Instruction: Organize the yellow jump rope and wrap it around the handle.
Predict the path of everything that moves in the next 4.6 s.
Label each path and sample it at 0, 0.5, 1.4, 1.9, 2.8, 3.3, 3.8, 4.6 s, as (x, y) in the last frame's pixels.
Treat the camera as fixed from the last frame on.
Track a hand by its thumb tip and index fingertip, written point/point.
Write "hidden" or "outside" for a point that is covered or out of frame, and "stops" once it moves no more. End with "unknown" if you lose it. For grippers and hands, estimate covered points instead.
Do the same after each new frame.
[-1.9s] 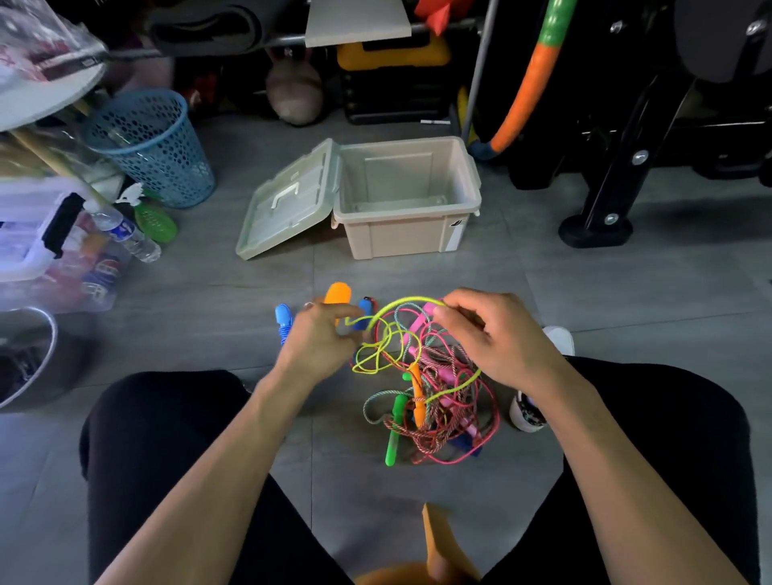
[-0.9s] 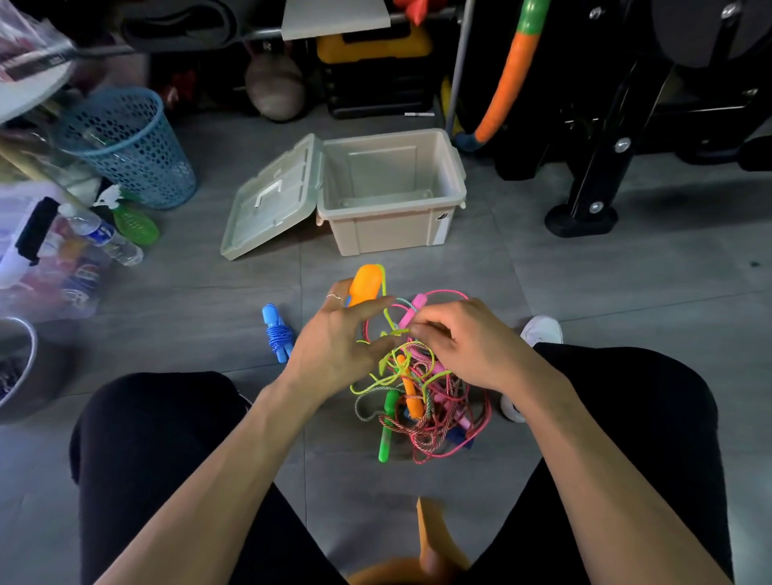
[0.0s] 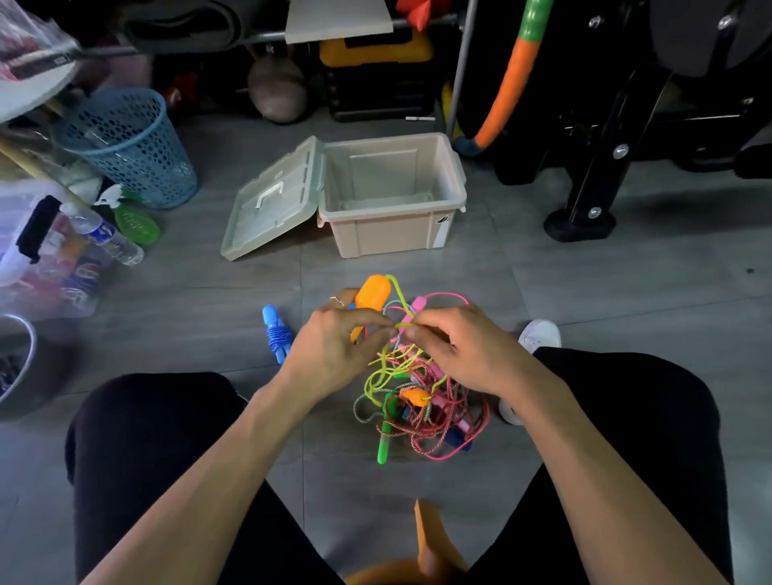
yellow jump rope with orange handles: (390, 350) (389, 340) (371, 338) (391, 342) (393, 345) (398, 349) (405, 347) (374, 311)
left hand: (392, 332)/(393, 330) (375, 339)/(382, 315) (349, 294)/(361, 289) (385, 320)/(392, 319) (383, 332)/(369, 347) (380, 371)/(380, 356) (392, 356)/(378, 313) (377, 340)/(355, 354)
right hand: (403, 326)/(420, 345) (411, 323)/(430, 346) (413, 322)/(429, 340) (410, 333)/(410, 334) (411, 324)/(415, 326) (426, 300)/(430, 305) (427, 283)/(435, 325) (432, 287)/(446, 312)

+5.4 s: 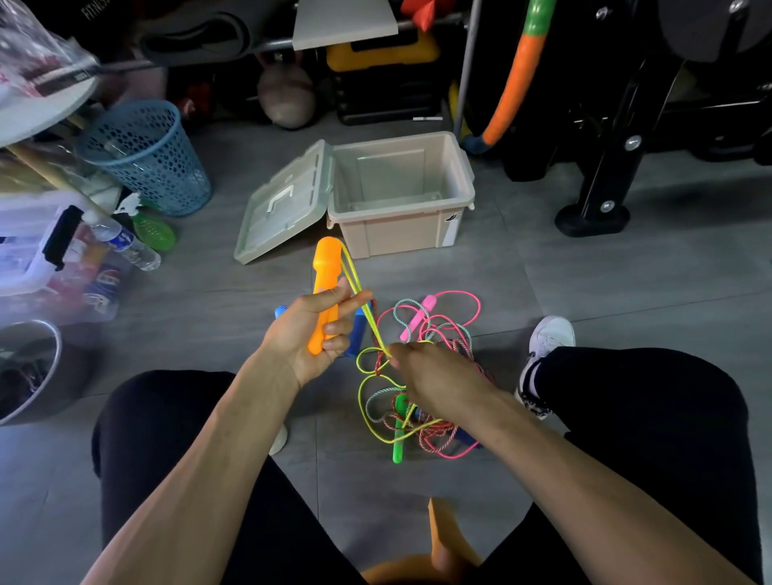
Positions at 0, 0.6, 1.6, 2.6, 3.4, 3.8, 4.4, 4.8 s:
yellow jump rope with orange handles: (338, 296) (344, 308) (418, 379) (368, 306) (439, 356) (439, 375) (371, 318) (416, 350)
left hand: (349, 287)/(345, 296) (358, 285)/(352, 315) (387, 395)/(388, 375) (381, 293)/(373, 331) (455, 364)/(410, 370) (421, 382)/(409, 366) (362, 308)/(365, 336) (406, 348)/(385, 349)
right hand: (412, 369)/(393, 358) (374, 383)/(380, 384) (421, 387)/(452, 387) (408, 324)/(426, 339) (423, 325)/(422, 330) (420, 339)/(426, 340) (430, 344)/(437, 360) (428, 347)/(441, 352)

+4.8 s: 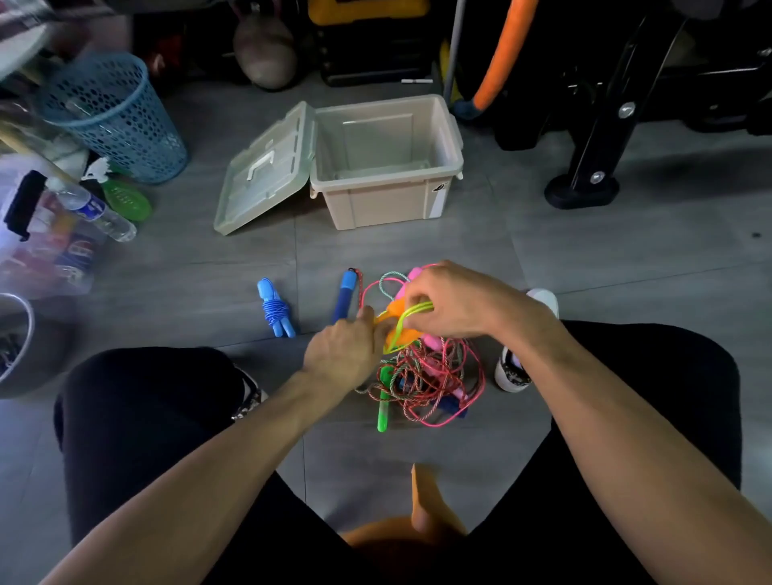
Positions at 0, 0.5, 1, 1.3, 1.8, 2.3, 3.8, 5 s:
yellow jump rope with orange handles: (398, 322) (423, 354) (372, 306) (372, 313) (423, 351) (392, 309) (362, 291) (414, 373)
left hand: (388, 320)/(367, 322) (423, 362)/(395, 346) (363, 303)/(373, 328) (365, 308)/(344, 325) (424, 357)/(402, 348) (394, 304)/(392, 329) (372, 291)/(365, 314) (415, 391)/(391, 365)
right hand: (409, 319)/(423, 324) (402, 323)/(414, 315) (424, 309)/(440, 327) (388, 359)/(403, 359) (421, 316)/(429, 319) (428, 318)/(443, 334) (413, 337)/(427, 350) (423, 282)/(427, 283)

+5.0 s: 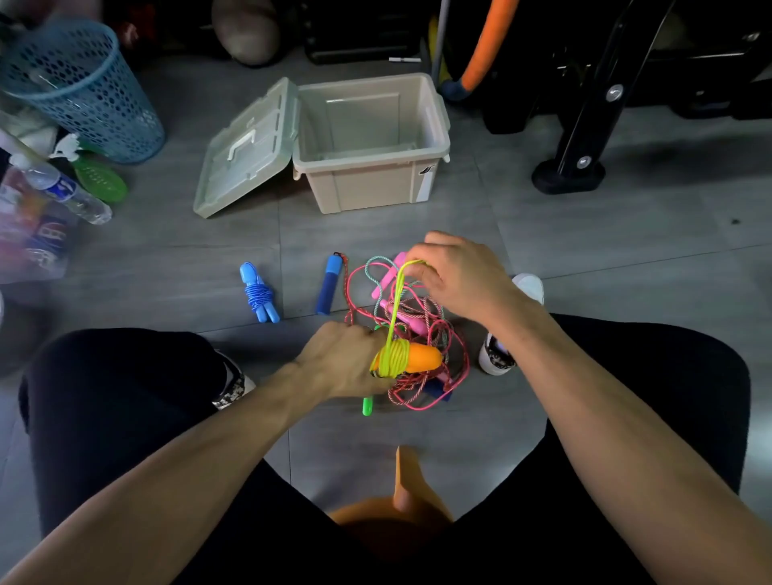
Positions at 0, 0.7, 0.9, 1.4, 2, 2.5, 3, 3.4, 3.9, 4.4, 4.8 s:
yellow jump rope with orange handles: (396, 356) (323, 281) (321, 280) (324, 283) (334, 286) (328, 288) (293, 279) (332, 275) (335, 287) (324, 279) (340, 297)
left hand: (397, 374)/(373, 348) (344, 282)/(328, 294) (341, 284)/(324, 305) (346, 289)/(321, 302) (357, 299)/(330, 303) (351, 297)/(324, 305) (313, 271)/(305, 299) (353, 279)/(334, 296) (348, 270)/(330, 302) (351, 282)/(332, 313) (332, 317)/(316, 307)
right hand: (405, 264)/(409, 265) (400, 334)/(401, 347) (408, 309)/(420, 329) (430, 290)/(431, 296) (449, 287)/(456, 292) (453, 299)/(449, 295) (417, 304)/(428, 326) (429, 289)/(440, 304) (396, 324)/(395, 313) (388, 315)/(401, 334) (388, 346)/(392, 349)

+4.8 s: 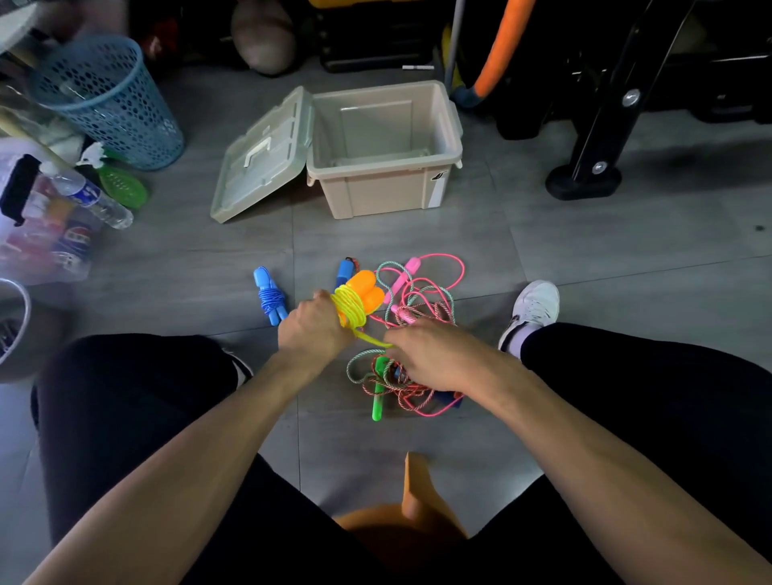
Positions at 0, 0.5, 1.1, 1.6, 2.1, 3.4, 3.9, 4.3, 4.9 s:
yellow jump rope with orange handles: (351, 303) (390, 372) (358, 293) (373, 277) (373, 265) (385, 290) (379, 316) (384, 316) (373, 320)
left hand: (343, 322)/(327, 311) (369, 362)/(374, 347) (373, 322)/(373, 324) (375, 301)/(341, 245) (385, 275)/(370, 234) (381, 279)/(388, 275) (375, 295)/(372, 299) (363, 312)/(359, 295) (345, 319)/(347, 298)
right hand: (397, 352)/(402, 355) (400, 311)/(410, 318) (402, 307)/(416, 327) (397, 278)/(404, 295) (403, 256)/(406, 264) (398, 264)/(397, 253) (396, 287)/(388, 277) (389, 280)/(400, 259) (385, 293)/(384, 297)

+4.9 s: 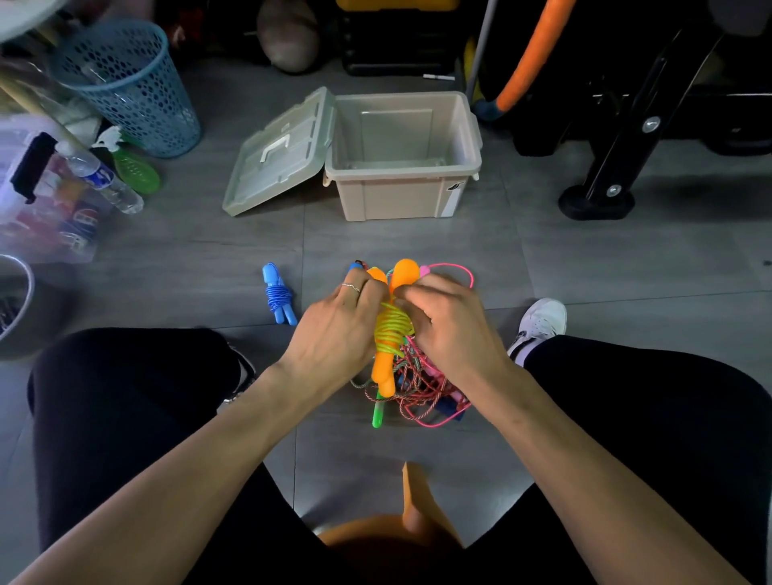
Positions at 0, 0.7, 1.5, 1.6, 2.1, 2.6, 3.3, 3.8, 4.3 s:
yellow jump rope with orange handles: (391, 327) (382, 334) (403, 322) (400, 324) (407, 333) (412, 333) (393, 319) (377, 328) (305, 321)
left hand: (363, 324)/(366, 304) (371, 296)/(382, 293) (398, 301)/(400, 290) (394, 298)/(393, 293) (396, 311)/(395, 303) (400, 310)/(398, 306) (377, 306)/(383, 304) (376, 324)/(379, 303) (317, 318)/(311, 336)
right hand: (405, 301)/(403, 305) (390, 308)/(395, 314) (418, 293)/(409, 267) (413, 296)/(402, 275) (400, 292)/(408, 288) (416, 314)/(402, 298) (404, 313)/(399, 292) (387, 320)/(387, 281) (352, 325)/(355, 316)

